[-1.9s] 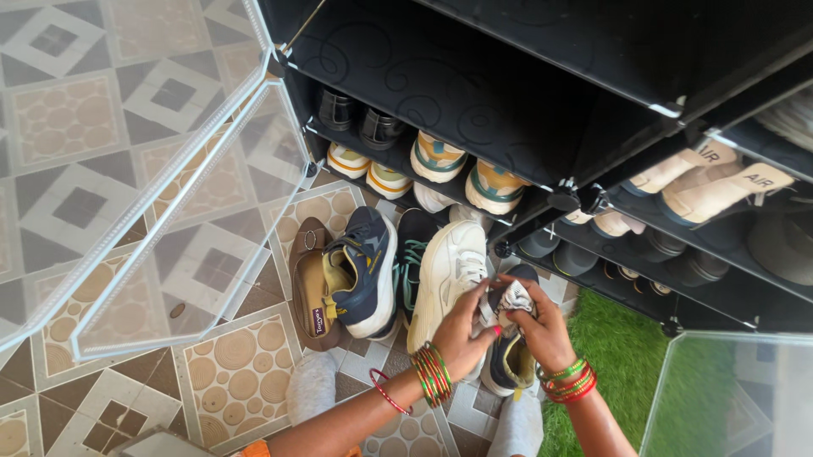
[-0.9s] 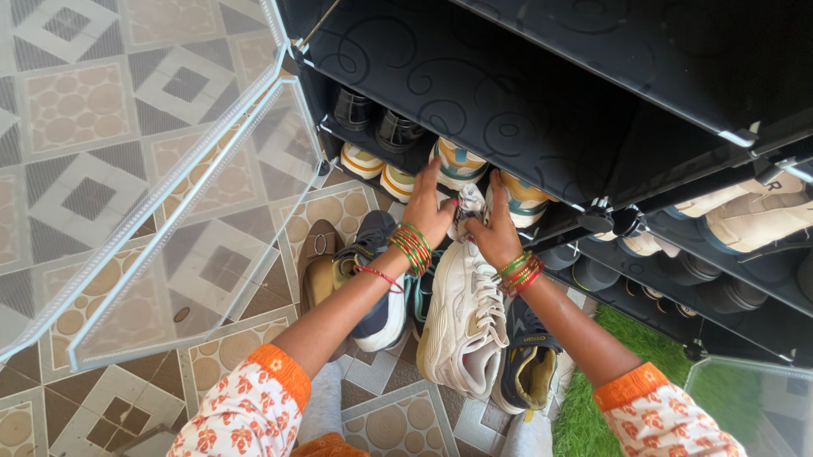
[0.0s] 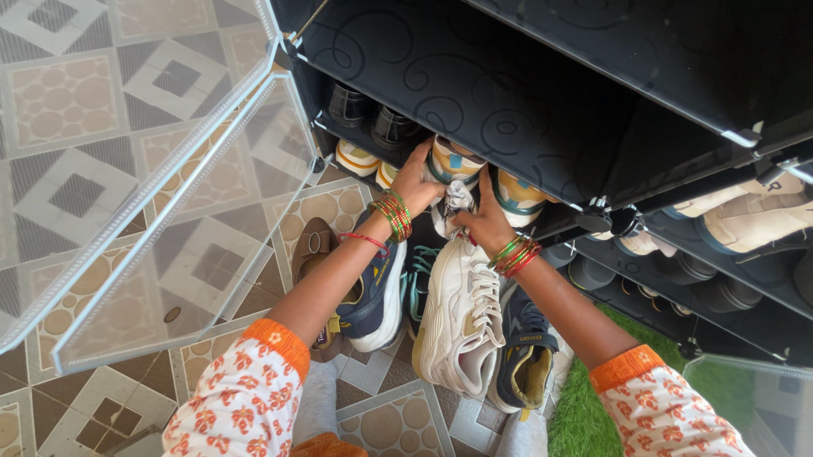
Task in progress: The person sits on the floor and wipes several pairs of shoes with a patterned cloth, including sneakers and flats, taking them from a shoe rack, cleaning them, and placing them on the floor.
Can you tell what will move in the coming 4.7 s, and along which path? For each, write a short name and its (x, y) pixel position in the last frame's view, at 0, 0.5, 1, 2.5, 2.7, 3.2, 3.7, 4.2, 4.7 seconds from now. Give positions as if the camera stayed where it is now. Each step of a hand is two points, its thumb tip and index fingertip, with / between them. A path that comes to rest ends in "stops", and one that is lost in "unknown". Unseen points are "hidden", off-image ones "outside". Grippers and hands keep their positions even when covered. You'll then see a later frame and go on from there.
patterned cloth: (456, 202) (449, 234) (465, 219) (448, 401) (445, 408) (419, 384) (346, 376) (292, 373) (283, 365)
white, teal and orange sneaker: (455, 163) (446, 182) (451, 179) (394, 320) (386, 320) (335, 304) (251, 305) (272, 306) (267, 285)
gold glitter flat: (462, 149) (460, 155) (466, 157) (429, 291) (423, 299) (375, 272) (301, 263) (252, 271) (248, 280)
left hand: (445, 190)/(434, 135) (421, 210)/(418, 164) (429, 153)/(439, 152) (387, 365)/(391, 325) (383, 376)/(385, 330) (342, 358)/(343, 313) (260, 345)/(267, 305) (223, 340)/(228, 307) (233, 332)/(238, 317)
right hand: (455, 221)/(485, 163) (454, 252)/(473, 188) (465, 231)/(476, 168) (453, 412)/(465, 334) (448, 418)/(459, 338) (423, 397)/(428, 316) (349, 386)/(356, 304) (298, 380)/(303, 304) (292, 367)/(293, 305)

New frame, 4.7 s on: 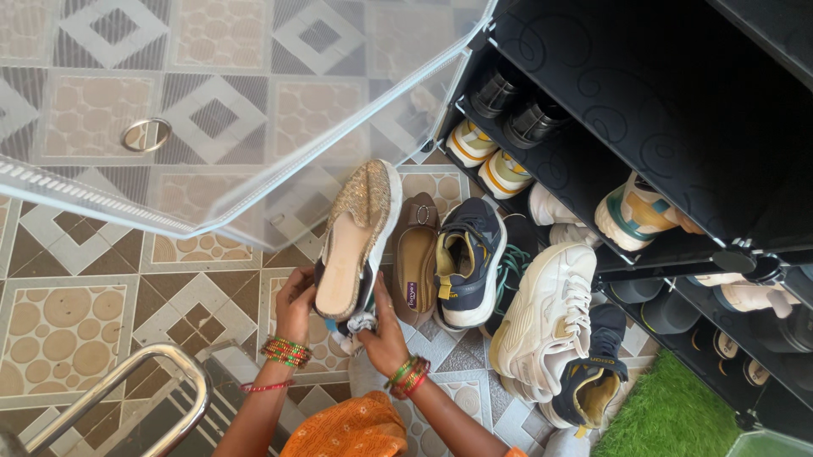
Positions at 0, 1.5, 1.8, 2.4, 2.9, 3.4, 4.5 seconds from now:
patterned cloth: (357, 328) (384, 319) (431, 307) (530, 281) (613, 265) (613, 243) (569, 273)
white, teal and orange sneaker: (379, 248) (383, 280) stops
white, teal and orange sneaker: (634, 213) (634, 213) (634, 213) (634, 213) (634, 213) (618, 216) (602, 217)
left hand: (316, 284)/(321, 271) (359, 279)/(352, 241) (399, 275)/(399, 234) (519, 256)/(529, 219) (608, 252)/(618, 219) (612, 232)/(603, 180) (593, 194)/(590, 182)
right hand: (364, 331)/(379, 274) (380, 337)/(391, 280) (428, 321)/(444, 265) (526, 291)/(550, 252) (598, 267)/(629, 243) (602, 245)/(636, 224) (571, 277)/(598, 240)

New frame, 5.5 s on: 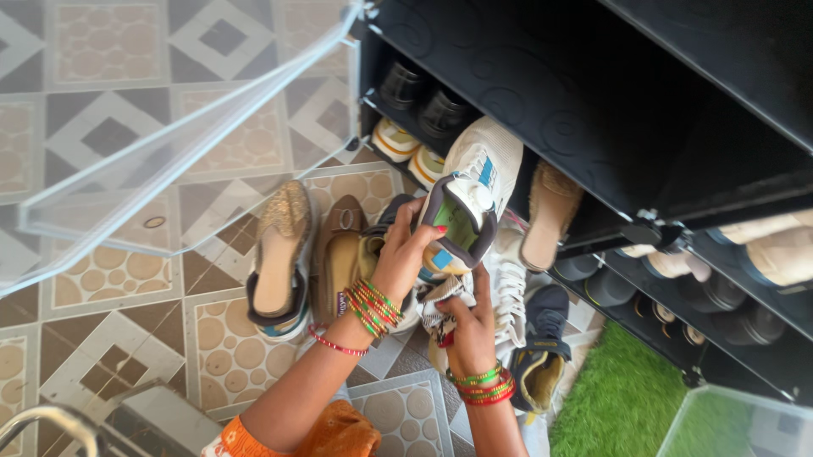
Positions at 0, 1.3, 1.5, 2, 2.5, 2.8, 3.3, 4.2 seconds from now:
patterned cloth: (445, 302) (316, 323) (317, 322) (329, 307) (404, 236) (444, 210) (469, 169) (471, 170)
white, teal and orange sneaker: (469, 197) (314, 234) (315, 235) (316, 225) (298, 230) stops
black dress shoe: (443, 113) (443, 113) (443, 113) (443, 113) (443, 113) (443, 113) (443, 113) (462, 122)
left hand: (435, 231)/(432, 204) (259, 275)/(264, 249) (260, 277)/(265, 252) (285, 264)/(257, 219) (372, 218)/(353, 176) (423, 200)/(410, 155) (449, 157)/(424, 110) (467, 154)/(442, 94)
right hand: (446, 306)/(467, 256) (315, 326)/(331, 275) (316, 329)/(330, 276) (329, 319)/(342, 255) (405, 248)/(422, 197) (436, 219)/(451, 178) (458, 179)/(479, 146) (467, 170)/(493, 131)

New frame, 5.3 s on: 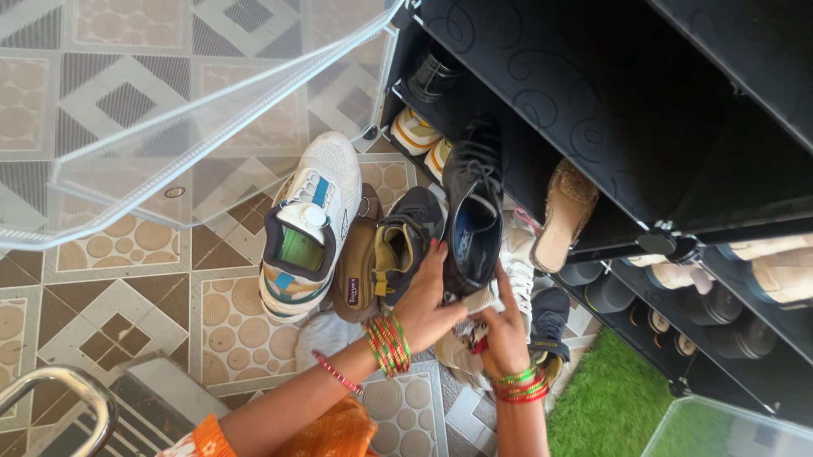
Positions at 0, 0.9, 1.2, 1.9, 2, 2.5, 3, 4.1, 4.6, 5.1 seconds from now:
patterned cloth: (475, 317) (460, 385) (425, 405) outside outside (427, 429) (444, 383) (464, 166) (462, 127) (462, 121)
black dress shoe: (474, 209) (457, 283) (451, 302) (399, 384) (398, 386) (395, 400) (392, 384) stops
black dress shoe: (433, 75) (433, 75) (433, 75) (433, 75) (433, 75) (433, 75) (433, 75) (433, 75) (451, 85) (446, 86)
left hand: (463, 306)/(438, 242) (435, 378)/(420, 315) (417, 386)/(400, 304) (368, 442)/(360, 384) (363, 440)/(356, 391) (388, 450)/(364, 439) (426, 393)/(411, 366) (455, 169)/(456, 141) (450, 113)/(426, 59) (458, 75)/(437, 58)
right hand: (477, 309)/(492, 262) (461, 383)/(474, 336) (431, 398)/(453, 359) outside/(417, 424) outside/(419, 421) (431, 443)/(425, 419) (450, 408)/(430, 379) (465, 173)/(463, 150) (461, 131)/(465, 121) (462, 122)/(458, 126)

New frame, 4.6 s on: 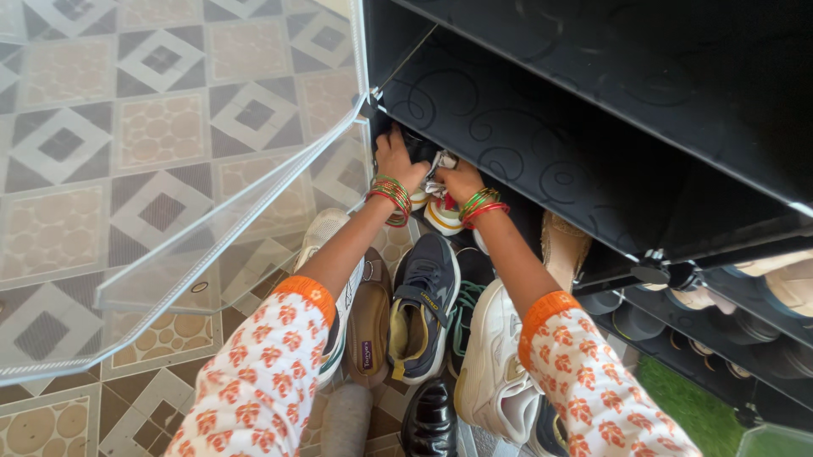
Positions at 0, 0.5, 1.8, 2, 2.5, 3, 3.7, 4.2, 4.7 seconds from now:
patterned cloth: (441, 171) (438, 168) (450, 231) (449, 245) (422, 299) (402, 361) (439, 362) (499, 328) (546, 322)
black dress shoe: (414, 143) (412, 144) (416, 193) (410, 210) (376, 248) (352, 297) stops
left hand: (425, 163)/(392, 120) (424, 128)/(403, 117) (403, 199)/(391, 180) (395, 214)/(387, 193) (356, 274)/(349, 246) (327, 340)/(324, 303) (364, 341)/(359, 292) (447, 330)/(443, 283) (493, 316)/(488, 270)
right hand: (440, 176)/(443, 165) (438, 168)/(436, 173) (443, 238)/(448, 190) (442, 251)/(440, 200) (421, 304)/(411, 249) (401, 368)/(386, 301) (437, 372)/(414, 310) (491, 332)/(480, 275) (543, 318)/(543, 280)

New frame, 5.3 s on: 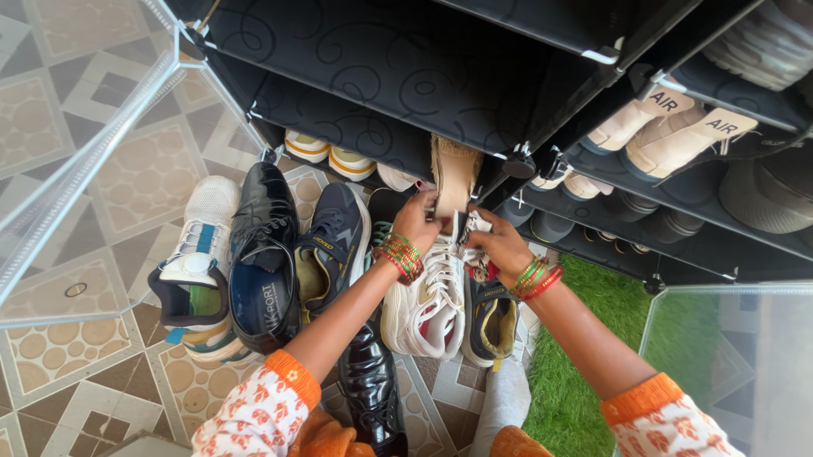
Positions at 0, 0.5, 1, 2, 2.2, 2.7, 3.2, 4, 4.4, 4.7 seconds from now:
patterned cloth: (476, 241) (459, 278) (430, 322) (410, 262) (415, 237) (415, 211) (433, 156) (455, 88) (440, 99) (431, 105)
gold glitter flat: (453, 182) (416, 208) (377, 254) (339, 246) stops
left hand: (446, 217)/(438, 192) (416, 269)/(404, 238) (388, 311)/(376, 277) (404, 294)/(388, 247) (405, 263)/(393, 228) (408, 231)/(403, 195) (402, 146)/(410, 118) (425, 105)/(440, 84) (425, 158)/(429, 100) (410, 167)/(413, 110)
right hand: (468, 240)/(462, 210) (453, 283)/(438, 251) (426, 325)/(410, 289) (425, 270)/(419, 242) (428, 255)/(416, 226) (426, 230)/(417, 200) (459, 182)/(475, 168) (484, 116)/(471, 100) (435, 163)/(449, 109) (421, 166)/(426, 114)

